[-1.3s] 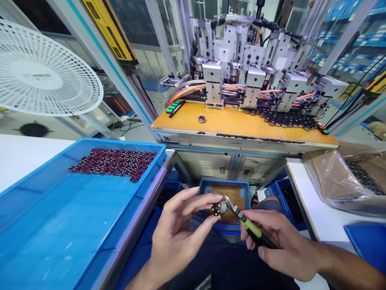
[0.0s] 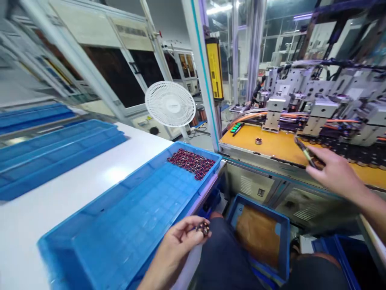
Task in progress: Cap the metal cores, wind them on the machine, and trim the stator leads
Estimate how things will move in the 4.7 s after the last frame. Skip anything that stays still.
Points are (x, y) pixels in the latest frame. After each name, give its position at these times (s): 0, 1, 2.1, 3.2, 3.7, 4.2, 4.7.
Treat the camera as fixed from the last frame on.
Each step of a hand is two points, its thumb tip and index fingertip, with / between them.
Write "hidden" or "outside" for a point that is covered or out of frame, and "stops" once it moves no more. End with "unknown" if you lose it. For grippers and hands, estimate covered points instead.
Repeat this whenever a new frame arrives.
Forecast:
green and black wire cutters: (308, 154) (295, 145) (300, 149) stops
copper-wound stator: (203, 229) (189, 177) hidden hidden hidden hidden hidden
copper-wound stator: (258, 141) (258, 141) (269, 206) (294, 249) (284, 253) (284, 257) (296, 249)
left hand: (202, 228)/(203, 219) (195, 173)/(190, 166) (276, 212)/(264, 180) (299, 258)/(284, 214) (311, 277)/(311, 251) (304, 273)/(306, 234) (312, 268)/(296, 238)
right hand: (307, 168)/(305, 151) (293, 149)/(295, 145) (316, 184)/(312, 167) (322, 265)/(311, 259) (322, 267)/(324, 271) (299, 270)/(312, 277) (320, 249)/(315, 260)

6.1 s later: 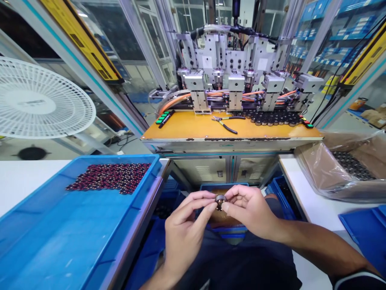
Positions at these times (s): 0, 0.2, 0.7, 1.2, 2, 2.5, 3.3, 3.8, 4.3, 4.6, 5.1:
copper-wound stator: (221, 202) (220, 203) (224, 197) (215, 210) (213, 217) (228, 231) (216, 231) (215, 238) (213, 242) (210, 243) (203, 239)
left hand: (213, 204)/(216, 205) (212, 204)/(214, 208) (188, 199)/(189, 203) (222, 223)/(217, 200) (218, 230)/(215, 205) (232, 246)/(230, 223) (225, 244)/(220, 224) (223, 260)/(218, 234) (223, 271)/(219, 226) (222, 272)/(216, 236) (197, 276)/(213, 233)
right hand: (218, 207)/(223, 204) (220, 204)/(223, 203) (224, 197)/(226, 198) (212, 212)/(219, 208) (234, 222)/(240, 220) (217, 228)/(222, 224) (225, 229)/(223, 232) (227, 236)/(225, 241) (229, 248)/(227, 251) (226, 256)/(225, 256) (217, 247)/(214, 238)

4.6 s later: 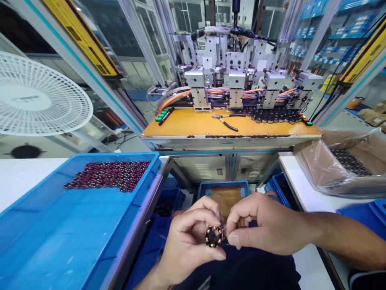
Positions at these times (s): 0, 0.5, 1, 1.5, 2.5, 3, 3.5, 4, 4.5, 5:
copper-wound stator: (214, 236) (208, 232) (212, 227) (220, 221) (222, 222) (219, 206) (220, 232) (211, 216) (213, 209) (215, 222)
left hand: (227, 262)/(220, 229) (203, 266)/(217, 226) (218, 257)/(218, 224) (220, 236)/(222, 213) (204, 222)/(223, 215) (221, 224)/(211, 213) (216, 236)/(229, 232) (193, 271)/(193, 215) (214, 229)/(210, 210) (204, 218)/(223, 220)
right hand: (230, 248)/(229, 248) (222, 239)/(219, 231) (227, 230)/(222, 228) (233, 222)/(228, 224) (233, 224)/(230, 228) (236, 206)/(229, 212) (230, 226)/(227, 232) (228, 211)/(227, 213) unknown

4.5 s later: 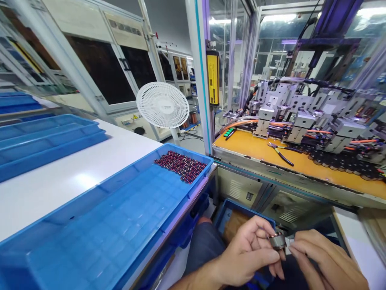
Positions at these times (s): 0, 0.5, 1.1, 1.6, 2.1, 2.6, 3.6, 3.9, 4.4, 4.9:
green and black wire cutters: (281, 151) (281, 151) (281, 151) (281, 151) (281, 151) (281, 151) (281, 151) (281, 151) (278, 150) (292, 168)
copper-wound stator: (277, 241) (287, 257) (285, 242) (278, 234) (284, 235) (295, 245) (297, 247) (285, 245) (266, 230) (257, 217)
left hand: (280, 264)/(272, 240) (274, 247)/(284, 260) (288, 263)/(269, 244) (276, 244)/(272, 238) (267, 224)/(268, 214) (295, 257)/(301, 238) (283, 254)/(297, 250) (282, 255)/(294, 252) (262, 238)/(272, 237) (253, 227)/(260, 222)

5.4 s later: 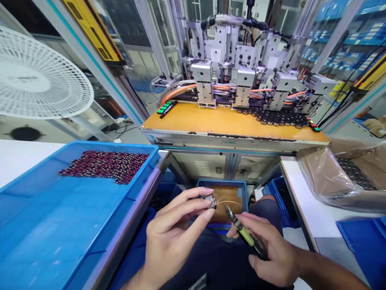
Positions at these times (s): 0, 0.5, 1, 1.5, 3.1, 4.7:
green and black wire cutters: (244, 232) (236, 230) (242, 221) (238, 236) hidden (196, 107)
copper-wound stator: (209, 202) (206, 204) (206, 206) (207, 210) (97, 247) hidden
left hand: (208, 213)/(212, 207) (204, 215)/(209, 210) (202, 217)/(203, 217) (201, 225)/(183, 215) (90, 248)/(102, 234) unknown
right hand: (252, 264)/(233, 220) (242, 255)/(222, 221) (248, 249)/(233, 211) (255, 270)/(231, 223) unknown

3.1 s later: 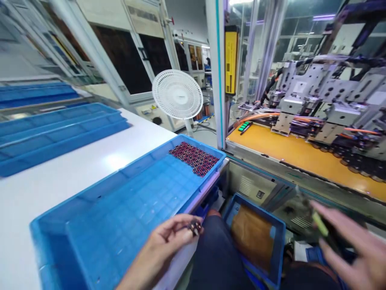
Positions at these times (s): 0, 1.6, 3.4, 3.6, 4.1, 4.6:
green and black wire cutters: hidden (291, 140) outside outside outside hidden

